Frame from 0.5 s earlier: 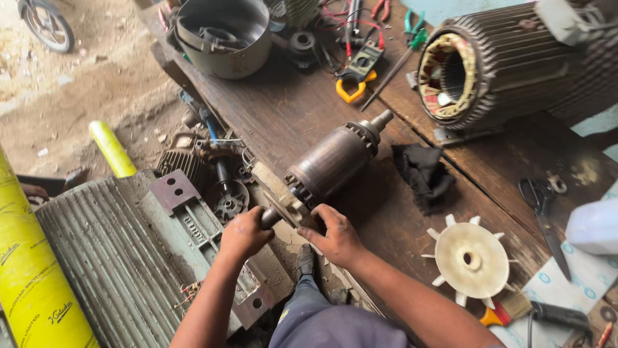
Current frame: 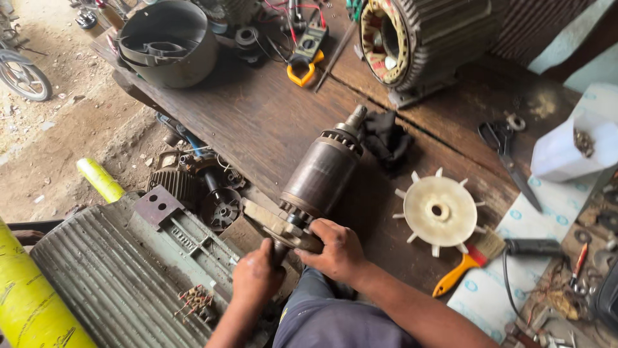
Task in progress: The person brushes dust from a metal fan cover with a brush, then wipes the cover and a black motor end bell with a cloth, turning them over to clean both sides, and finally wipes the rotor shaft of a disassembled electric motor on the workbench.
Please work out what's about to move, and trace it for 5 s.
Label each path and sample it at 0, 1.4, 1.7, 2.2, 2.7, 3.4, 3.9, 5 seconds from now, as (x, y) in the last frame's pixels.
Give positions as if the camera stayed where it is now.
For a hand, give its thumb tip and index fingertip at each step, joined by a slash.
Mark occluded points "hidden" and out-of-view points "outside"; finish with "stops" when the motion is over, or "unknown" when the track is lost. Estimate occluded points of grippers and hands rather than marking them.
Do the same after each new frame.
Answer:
motor rotor with shaft and end bell: (318, 182) (361, 201) (353, 202) (349, 210) (350, 211) (355, 196) (369, 203) (375, 203)
black cloth: (388, 140) (388, 140) (388, 140) (366, 126) (406, 160) (333, 272) (353, 281) (321, 272)
left hand: (280, 270)/(269, 252) (324, 274)/(314, 253) (313, 256)/(295, 208) (310, 281)/(291, 229) (314, 281)/(296, 230) (317, 228)/(293, 221) (319, 226)/(306, 225) (300, 222)/(310, 215)
right hand: (298, 251)/(314, 237) (360, 283)/(379, 269) (366, 282)/(371, 272) (373, 134)/(384, 117) (459, 172)/(472, 137) (344, 275)/(345, 256) (346, 276)/(347, 258) (325, 282)/(327, 257)

